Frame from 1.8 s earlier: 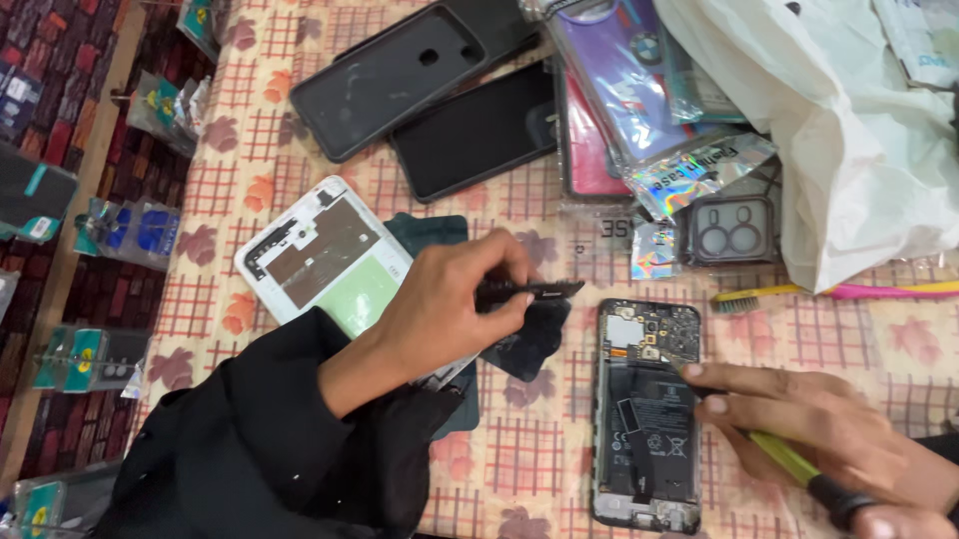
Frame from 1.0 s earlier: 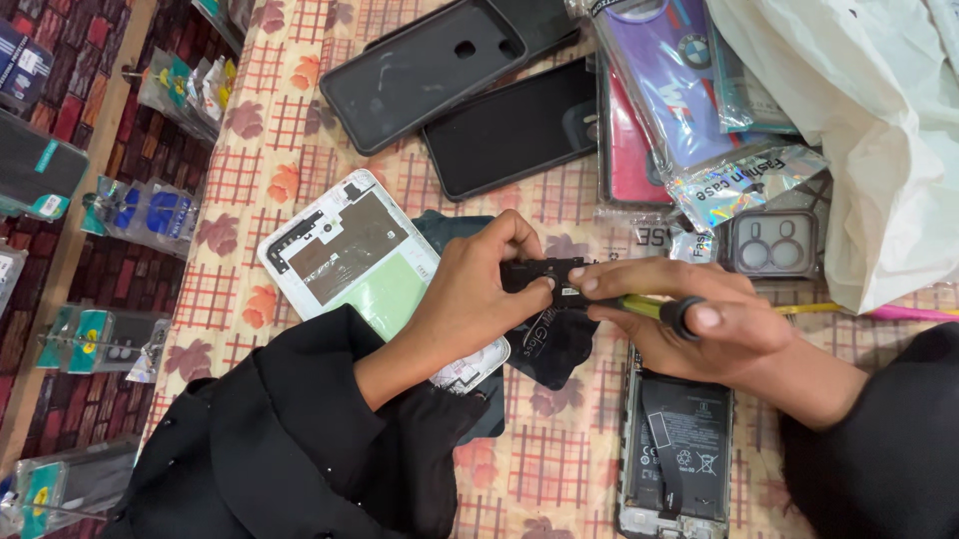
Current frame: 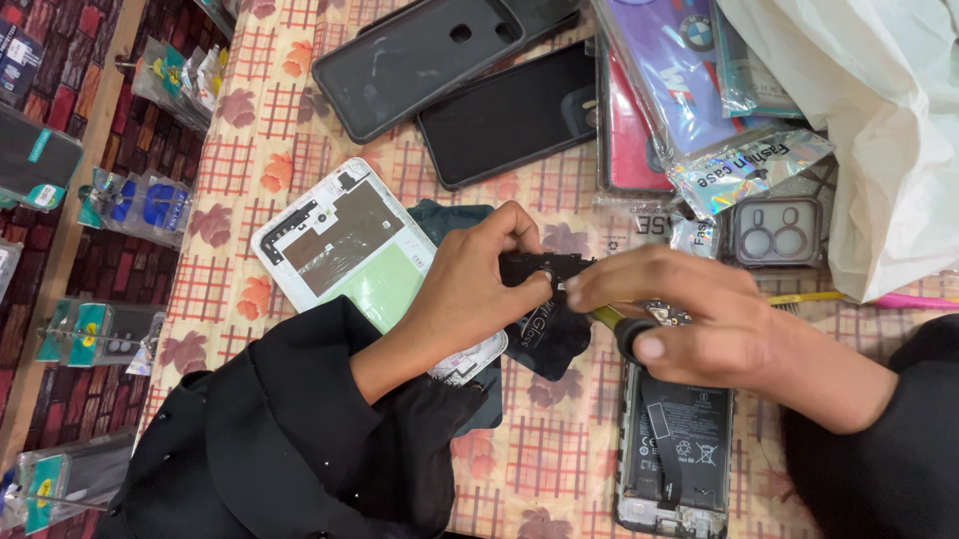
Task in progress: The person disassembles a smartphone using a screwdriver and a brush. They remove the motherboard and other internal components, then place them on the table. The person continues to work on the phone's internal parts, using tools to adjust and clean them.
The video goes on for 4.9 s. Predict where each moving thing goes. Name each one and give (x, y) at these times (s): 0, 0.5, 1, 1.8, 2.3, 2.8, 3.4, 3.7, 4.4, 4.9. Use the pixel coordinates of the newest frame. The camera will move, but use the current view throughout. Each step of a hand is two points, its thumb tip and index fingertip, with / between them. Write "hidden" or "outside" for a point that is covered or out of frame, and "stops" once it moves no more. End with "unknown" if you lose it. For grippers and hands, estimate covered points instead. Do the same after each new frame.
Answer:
green and black screwdriver: (610, 317) (602, 330) (603, 330) (603, 317) (611, 321) (597, 346) (590, 333) (590, 331) (600, 330) (598, 339)
left hand: (546, 279)/(527, 252) (546, 273)/(525, 244) (544, 281)/(527, 255) (556, 286)/(546, 236) (553, 284)/(538, 247) (551, 282)/(533, 249) (559, 287)/(548, 237) (566, 285)/(531, 232) (556, 283)/(525, 239) (556, 286)/(525, 243)
right hand: (609, 334)/(635, 334) (603, 350)/(615, 356) (620, 374)/(592, 318) (616, 336)/(618, 344) (611, 341)/(627, 331) (595, 339)/(607, 378) (601, 324)/(598, 352) (601, 351)/(596, 346) (599, 352)/(598, 356) (597, 349)/(606, 367)

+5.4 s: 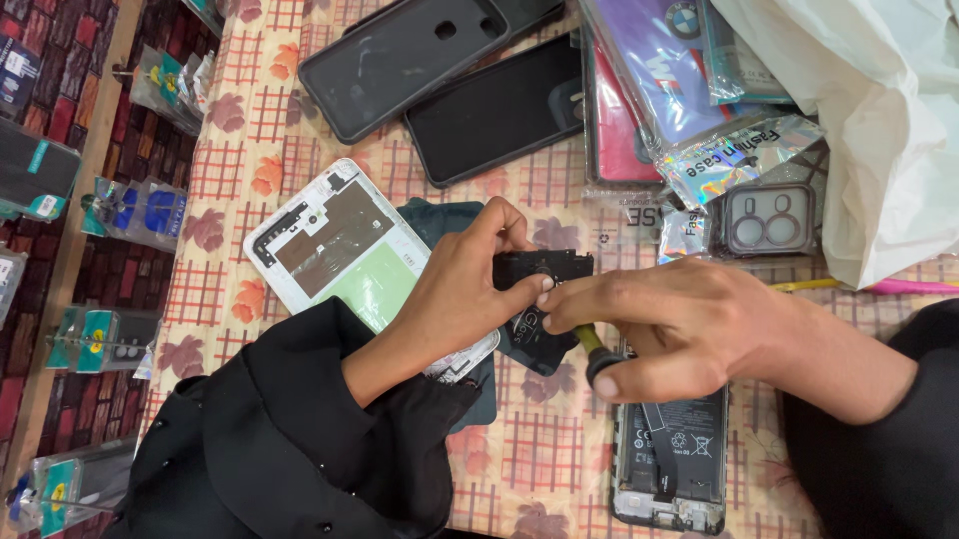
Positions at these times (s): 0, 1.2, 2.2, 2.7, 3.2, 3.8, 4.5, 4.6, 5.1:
small black plastic motherboard cover: (541, 269) (541, 268) (540, 269) (571, 284) (565, 281) (567, 283) (544, 270) stops
green and black screwdriver: (589, 338) (590, 348) (592, 341) (719, 236) (628, 228) (626, 242) (649, 308) (644, 307) (633, 323)
left hand: (545, 280)/(516, 241) (544, 277)/(522, 240) (544, 278)/(517, 239) (540, 303)/(546, 295) (537, 302)/(541, 297) (537, 300)/(540, 296) (544, 286)/(523, 236) stops
right hand: (591, 379)/(587, 375) (592, 370)/(593, 363) (614, 347)/(599, 332) (688, 272)/(697, 204) (611, 263)/(675, 197) (607, 261)/(673, 209) (616, 310)/(688, 321) (620, 307)/(684, 319) (665, 358)/(622, 332)

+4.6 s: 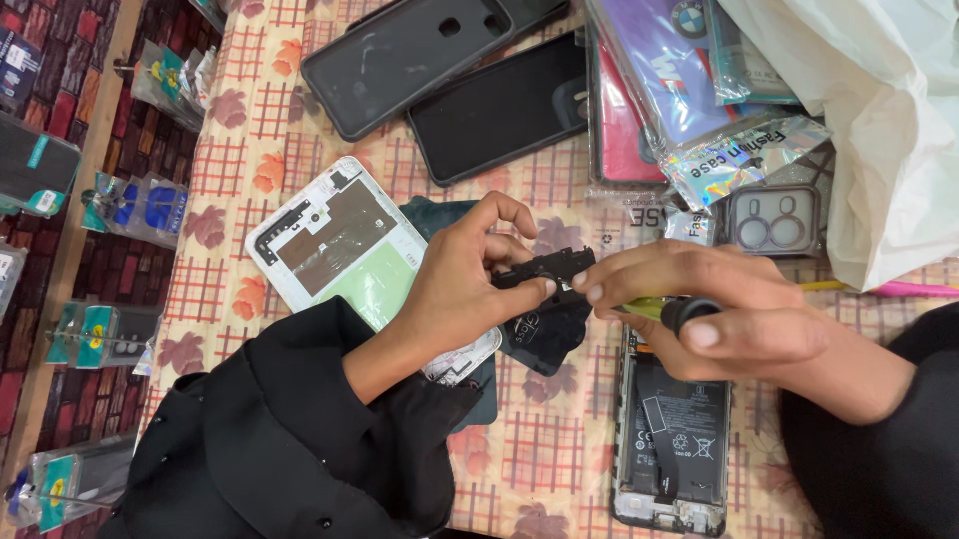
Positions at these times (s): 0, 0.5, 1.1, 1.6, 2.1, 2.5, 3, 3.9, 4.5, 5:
green and black screwdriver: (647, 307) (636, 323) (614, 337) (609, 322) (593, 368) (596, 320) (601, 323) (630, 315) (633, 318) (644, 309)
left hand: (546, 289)/(527, 238) (547, 286)/(526, 237) (550, 287)/(527, 239) (554, 288)/(525, 241) (552, 289)/(526, 236) (549, 281)/(520, 235) (549, 289)/(515, 238) (549, 276)/(535, 216) (552, 274)/(541, 216) (551, 279)/(543, 219)
right hand: (623, 307)/(688, 320) (668, 359)/(625, 332) (625, 374)/(633, 360) (605, 338)/(632, 334) (602, 405)/(610, 391) (608, 337)/(611, 327) (625, 344)/(592, 305) (673, 344)/(602, 301) (679, 347)/(612, 305) (619, 318)/(647, 305)

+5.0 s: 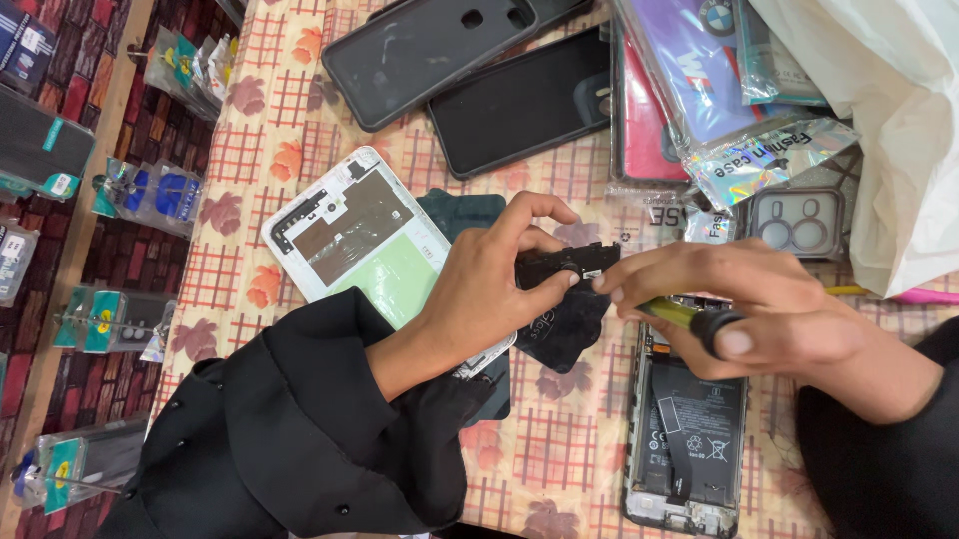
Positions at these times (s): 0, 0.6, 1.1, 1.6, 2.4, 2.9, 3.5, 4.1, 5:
small black plastic motherboard cover: (569, 264) (582, 258) (578, 269) (598, 254) (581, 255) (577, 264) (571, 262) (575, 262) (611, 259)
green and black screwdriver: (670, 311) (666, 243) (655, 248) (673, 248) (671, 268) (662, 278) (671, 305) (625, 330) (731, 258)
left hand: (568, 279)/(563, 217) (574, 270)/(559, 230) (578, 272)/(563, 241) (542, 262)/(571, 251) (570, 276)/(559, 251) (564, 256)/(551, 248) (540, 249)/(540, 239) (557, 259)/(546, 247) (588, 289)/(590, 250)
right hand: (641, 320)/(678, 307) (623, 293)/(631, 216) (633, 289)/(613, 212) (622, 267)/(637, 199) (606, 292)/(649, 220) (598, 298)/(639, 233) (596, 298)/(641, 261) (607, 315)/(615, 302) (678, 250)/(723, 228)

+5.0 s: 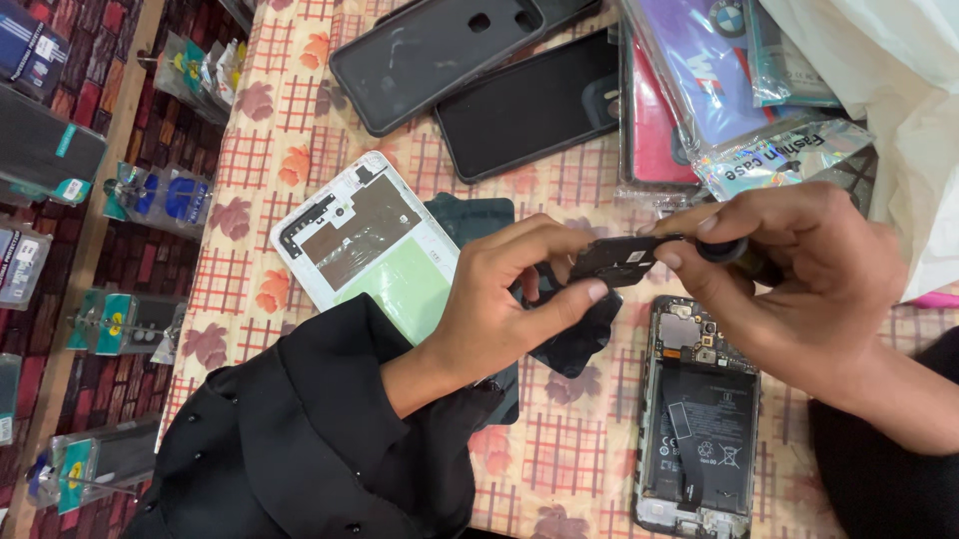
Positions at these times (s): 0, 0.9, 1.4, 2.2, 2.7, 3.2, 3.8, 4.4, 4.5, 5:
small black plastic motherboard cover: (617, 259) (596, 252) (605, 261) (603, 258) (606, 259) (605, 259) (603, 257) (600, 257) (601, 257) (552, 241)
green and black screwdriver: (737, 258) (739, 315) (708, 342) (709, 339) (720, 346) (729, 350) (723, 365) (722, 356) (729, 355) (780, 276)
left hand: (594, 289)/(596, 251) (583, 279)/(569, 275) (592, 289)/(580, 274) (589, 286)/(580, 272) (591, 284)/(579, 274) (590, 285)/(578, 274) (589, 282)/(579, 273) (589, 285)/(579, 276) (590, 284)/(581, 273) (549, 257)/(544, 237)
right hand: (684, 249)/(729, 228) (770, 355)/(733, 307) (793, 384)/(693, 347) (757, 367)/(633, 316) (767, 373)/(642, 327) (770, 377)/(645, 334) (774, 400)/(651, 337) (778, 393)/(657, 332) (783, 387)/(656, 330) (719, 255)/(715, 225)

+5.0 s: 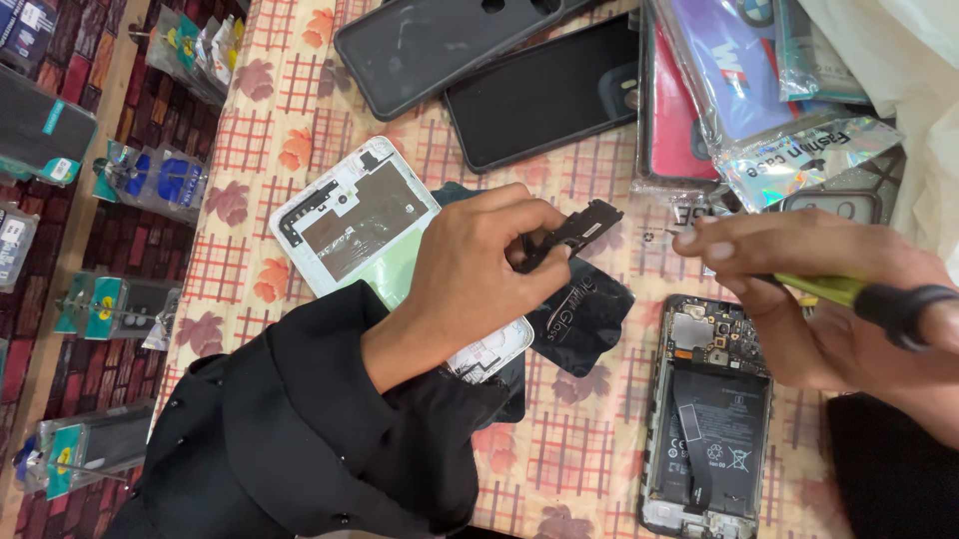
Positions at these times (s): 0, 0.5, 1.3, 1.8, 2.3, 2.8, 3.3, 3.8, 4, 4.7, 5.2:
small black plastic motherboard cover: (569, 237) (555, 218) (557, 213) (544, 225) stops
green and black screwdriver: (817, 284) (668, 241) (853, 192) (924, 386) (840, 432) (798, 424) (908, 454) (892, 447) (856, 446) (783, 396) (757, 448)
left hand: (565, 252)/(561, 232) (550, 225)/(537, 207) (557, 222)/(547, 188) (629, 336)/(639, 293) (641, 423)/(657, 402) (636, 432)/(651, 408) (634, 422)/(649, 410) (633, 443)/(655, 414) (644, 481)/(658, 415) (632, 468)/(666, 421) (632, 473)/(661, 429)
right hand: (749, 259)/(749, 227) (684, 275)/(647, 184) (799, 231)/(812, 156) (829, 380)/(833, 344) (820, 425)/(782, 403) (799, 441)/(766, 416) (889, 462)/(844, 428) (877, 449)/(831, 429) (839, 455)/(814, 441) (758, 403)/(743, 384) (748, 449)/(737, 433)

